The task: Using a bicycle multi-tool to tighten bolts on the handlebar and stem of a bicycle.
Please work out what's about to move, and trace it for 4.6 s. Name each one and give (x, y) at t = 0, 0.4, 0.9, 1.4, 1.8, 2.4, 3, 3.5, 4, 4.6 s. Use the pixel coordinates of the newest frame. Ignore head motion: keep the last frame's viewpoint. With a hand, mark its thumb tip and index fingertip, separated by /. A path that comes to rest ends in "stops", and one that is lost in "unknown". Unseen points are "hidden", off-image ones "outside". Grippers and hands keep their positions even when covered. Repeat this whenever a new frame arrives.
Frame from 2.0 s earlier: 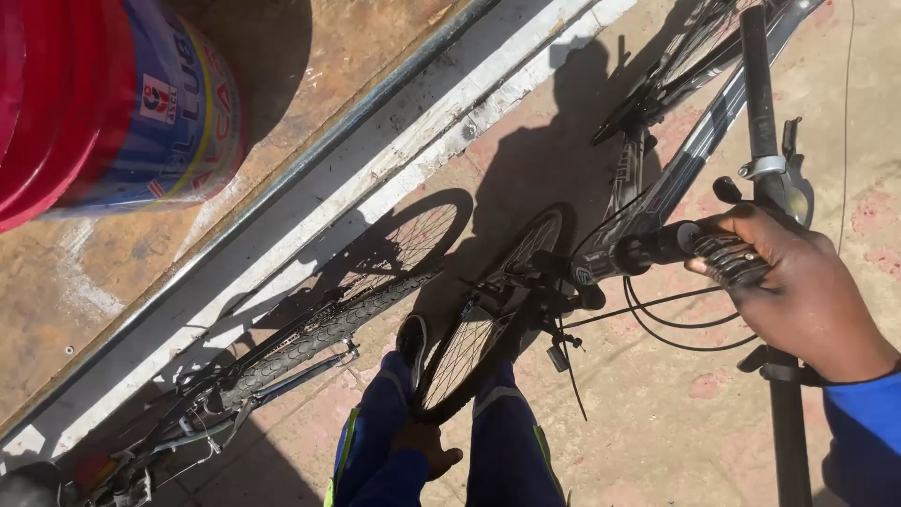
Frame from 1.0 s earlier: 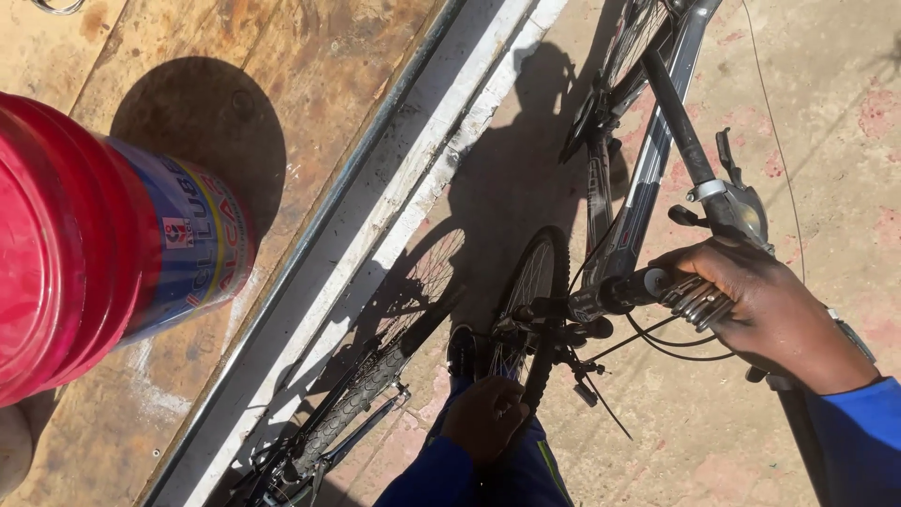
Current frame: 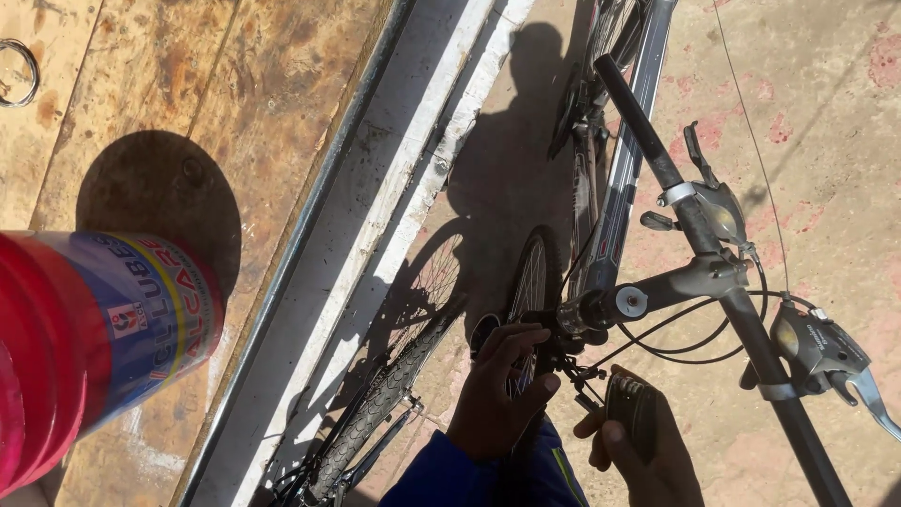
folding bicycle multi-tool: (631, 410) (598, 405) (588, 418) (575, 425) (569, 442) (586, 435) (593, 438) (584, 443) (554, 437) (564, 449)
left hand: (555, 377)/(550, 336) (587, 439)/(581, 351) (574, 411)/(581, 382) (584, 437)/(572, 386) (567, 432)/(556, 415) (545, 440)/(551, 385) (554, 417)/(560, 396) (556, 427)/(577, 399) (534, 420)/(559, 398) (532, 412)/(574, 427)
right hand: (609, 422)/(612, 378) (643, 391)/(566, 373) (570, 437)/(604, 380) (581, 433)/(582, 396) (577, 438)/(564, 408) (571, 471)/(601, 420) (568, 461)/(609, 419) (564, 474)/(591, 418) (550, 457)/(560, 468) (589, 455)/(570, 428)

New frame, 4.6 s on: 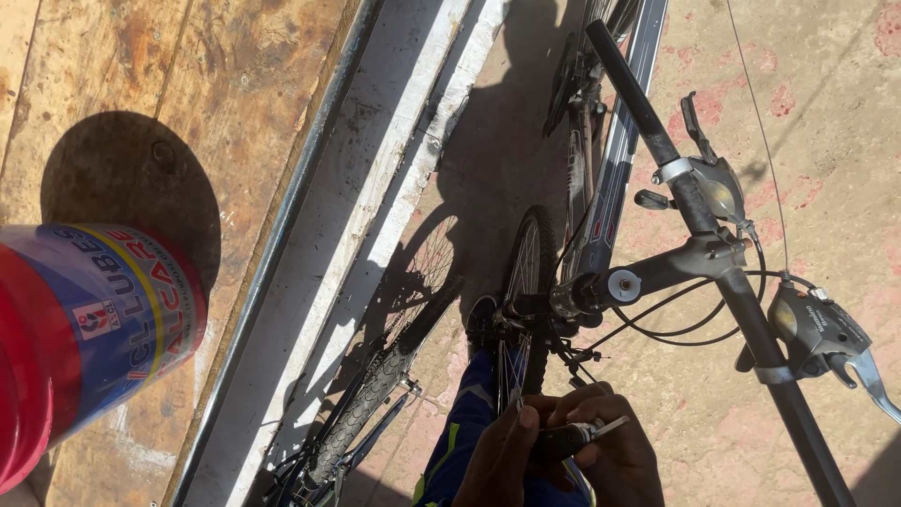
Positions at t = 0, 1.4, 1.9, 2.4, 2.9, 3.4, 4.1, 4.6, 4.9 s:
grey bicycle: (593, 261) (600, 263) (599, 262) (601, 260) (621, 264) (620, 259) (615, 260) (612, 255) (619, 253)
folding bicycle multi-tool: (563, 441) (608, 380) (597, 375) (626, 346) (626, 374) (626, 377) (618, 375) (653, 349) (662, 376)
left hand: (530, 404)/(572, 416) (576, 316)/(601, 279) (572, 306)/(601, 280) (575, 306)/(605, 276) (601, 313)/(630, 283) (594, 309)/(630, 279) (579, 300)/(625, 280) (579, 294)/(622, 273) (586, 305)/(632, 277)
right hand: (590, 449)/(569, 421) (616, 332)/(594, 358) (620, 319)/(585, 349) (583, 341)/(600, 330) (647, 332)/(617, 341) (651, 329)/(608, 338) (635, 312)/(607, 356) (614, 312)/(633, 344) (623, 394)/(623, 340)

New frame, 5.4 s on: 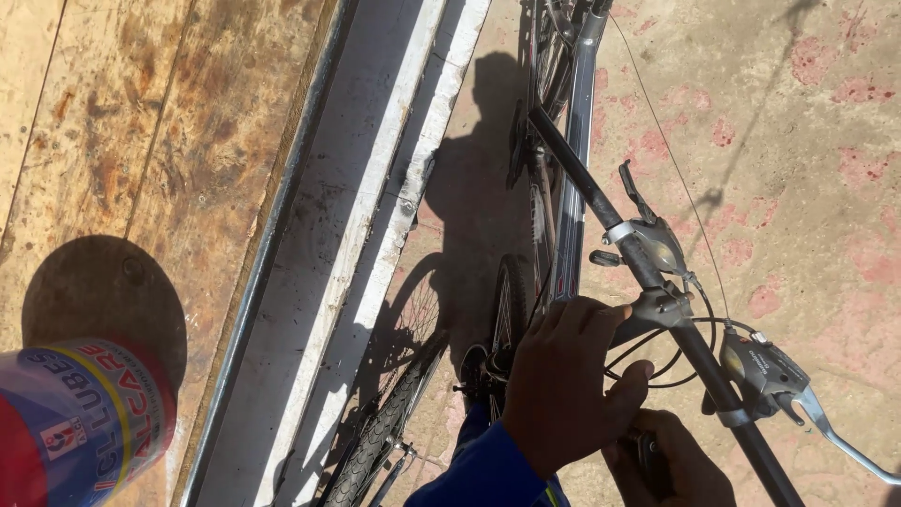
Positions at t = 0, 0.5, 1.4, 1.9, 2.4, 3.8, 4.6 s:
grey bicycle: (565, 282) (561, 279) (547, 268) (547, 264) (547, 269) (546, 301) (567, 346)
folding bicycle multi-tool: (648, 456) (696, 408) (801, 304) hidden hidden hidden outside
left hand: (641, 365)/(627, 314) (619, 329)/(606, 328) (606, 323)/(584, 312) (601, 326)/(581, 313) (598, 324)/(578, 313) unknown
right hand: (606, 447)/(612, 430) (742, 436)/(727, 447) (826, 274)/(817, 260) unknown

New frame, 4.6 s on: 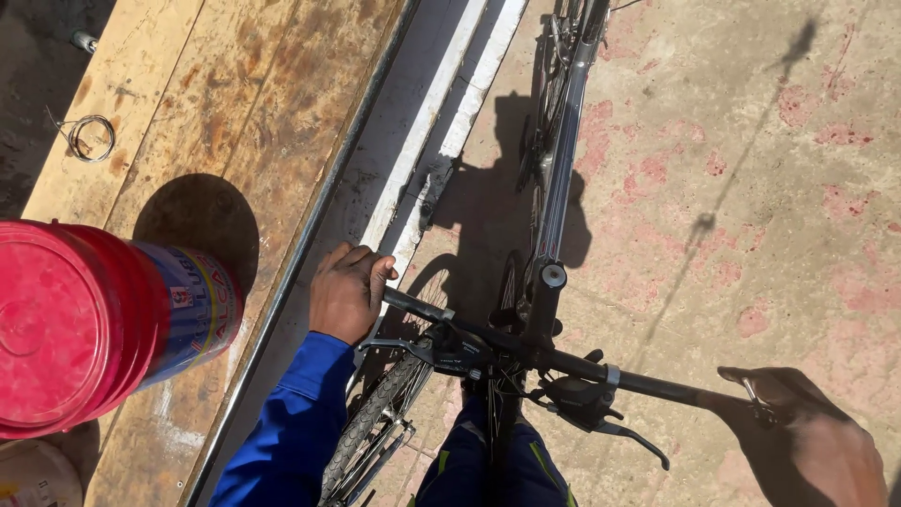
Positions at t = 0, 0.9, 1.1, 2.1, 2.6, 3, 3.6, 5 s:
folding bicycle multi-tool: (762, 404) (773, 408) (779, 408) (765, 409) (764, 418) (787, 430) (755, 388) (742, 379)
left hand: (386, 261)/(381, 276) (384, 267)/(373, 306) (391, 264)/(373, 301) (388, 284)/(382, 302) (385, 275)/(383, 281) (374, 267)/(375, 281) (415, 284)/(418, 290) (499, 332)/(486, 335)
right hand: (695, 388)/(714, 374) (720, 372)/(726, 369) (726, 373)/(728, 375) (733, 381)/(738, 374) (729, 385)/(731, 386) (741, 392)/(784, 383) (725, 376)/(745, 338) (711, 375)/(725, 375)

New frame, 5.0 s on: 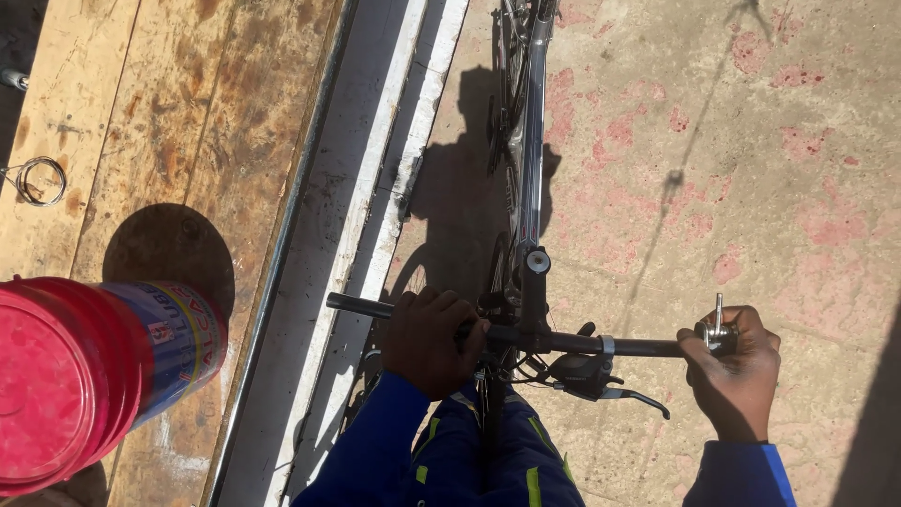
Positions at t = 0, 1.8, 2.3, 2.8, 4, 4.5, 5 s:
grey bicycle: (529, 253) (499, 230) (501, 228) (481, 224) (501, 228) (494, 226) (486, 183)
folding bicycle multi-tool: (718, 337) hidden hidden (676, 308) (652, 292) (544, 262) (443, 234)
left hand: (487, 323)/(475, 328) (460, 324)/(446, 305) (470, 339)/(455, 307) (438, 330)/(423, 302) (462, 329)/(448, 301) (454, 329)/(439, 299) (451, 330)/(435, 303)

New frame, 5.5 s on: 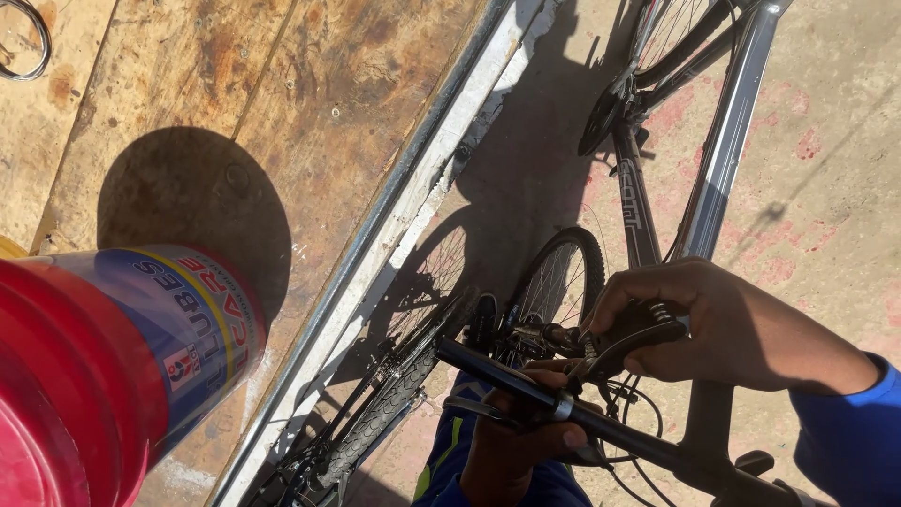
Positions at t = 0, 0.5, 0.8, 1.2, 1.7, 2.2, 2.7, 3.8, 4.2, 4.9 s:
grey bicycle: (693, 248) (696, 244) (696, 243) (696, 252) (704, 249) (701, 251) (702, 254) (697, 268) (696, 268) (688, 283)
folding bicycle multi-tool: (636, 338) (632, 337) (638, 340) (634, 345) (643, 344) (639, 344) (628, 337) (620, 345) (603, 363) hidden
left hand: (580, 441)/(562, 384) (514, 421)/(509, 344) (520, 433)/(404, 364) (616, 472)/(477, 367) (601, 473)/(526, 367) (601, 465)/(567, 402) (600, 466)/(576, 400) (596, 464)/(546, 375) (595, 470)/(551, 375) (596, 473)/(554, 381)
right hand: (620, 351)/(596, 341) (614, 355)/(588, 342) (616, 358)/(592, 344) (613, 369)/(592, 348) (615, 365)/(592, 349) (618, 363)/(594, 351) (602, 361)/(588, 350) (583, 367)/(597, 328) (631, 330)/(575, 320) (597, 342)/(609, 365)

